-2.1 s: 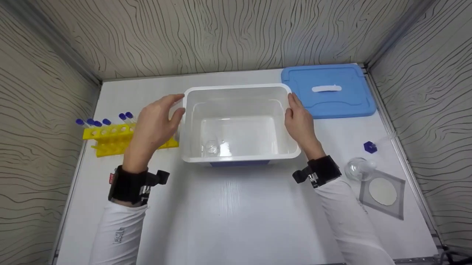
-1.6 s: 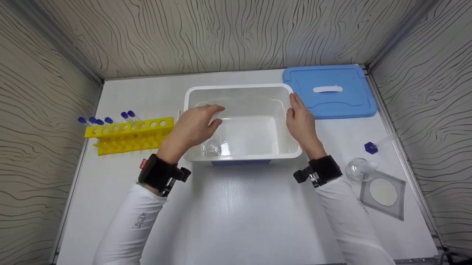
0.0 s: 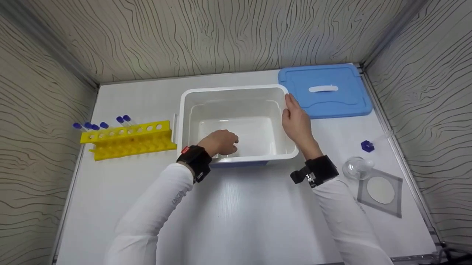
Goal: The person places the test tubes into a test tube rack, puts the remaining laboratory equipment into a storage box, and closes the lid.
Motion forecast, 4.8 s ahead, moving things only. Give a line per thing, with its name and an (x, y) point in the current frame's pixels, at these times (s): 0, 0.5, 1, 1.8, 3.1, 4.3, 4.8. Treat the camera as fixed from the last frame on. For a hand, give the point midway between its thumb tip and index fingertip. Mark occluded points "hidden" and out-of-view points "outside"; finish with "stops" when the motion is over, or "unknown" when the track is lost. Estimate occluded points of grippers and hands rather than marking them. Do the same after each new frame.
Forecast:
metal crucible tongs: hidden hidden hidden hidden (318, 166) (313, 160) (307, 151)
left hand: (242, 152) (239, 141) (214, 124) (191, 120) stops
right hand: (292, 107) (292, 107) (292, 107) (292, 107) (311, 118) (317, 159) (309, 142)

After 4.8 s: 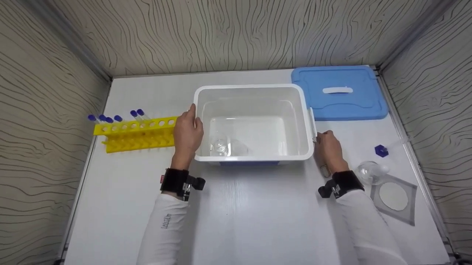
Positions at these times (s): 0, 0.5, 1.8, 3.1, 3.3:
metal crucible tongs: (320, 153) (322, 152) (325, 149) (336, 114) (335, 107)
right hand: (321, 144) (327, 150) (332, 161) (343, 125) (341, 117)

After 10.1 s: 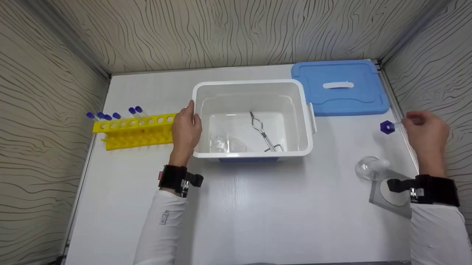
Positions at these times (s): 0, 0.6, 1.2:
graduated cylinder with blue hexagonal base: (400, 124) (376, 99) (312, 99)
right hand: (411, 122) (390, 101) (327, 99)

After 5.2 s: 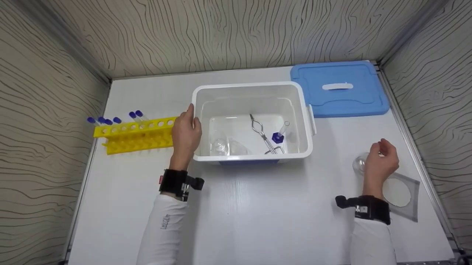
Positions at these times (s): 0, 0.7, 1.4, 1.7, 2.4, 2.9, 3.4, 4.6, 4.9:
glass alcohol lamp with white cap: (365, 163) (350, 146) (353, 144) (352, 144) (350, 145) (351, 144) (356, 122) (295, 119) (285, 132)
right hand: (385, 147) (366, 130) (357, 144) (353, 148) (354, 148) (357, 147) (360, 124) (295, 126) (285, 140)

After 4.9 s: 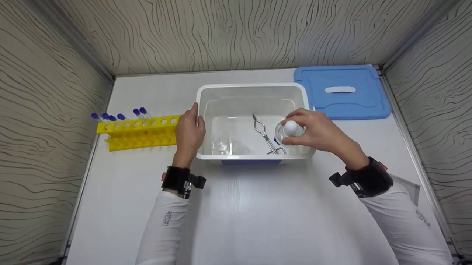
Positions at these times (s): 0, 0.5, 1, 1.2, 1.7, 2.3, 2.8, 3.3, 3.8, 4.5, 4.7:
glass alcohol lamp with white cap: (289, 132) (282, 141) (282, 143) (281, 143) (280, 146) (279, 148) (283, 147) stops
square wire gauze with white center: (408, 190) (408, 190) (408, 190) (408, 190) (408, 190) (408, 190) (408, 190) (408, 190) (408, 190) (393, 193) (386, 182)
right hand: (289, 141) (284, 152) (288, 155) (286, 155) (288, 156) (287, 155) (291, 129) (359, 116) (388, 146) (381, 170) (372, 164)

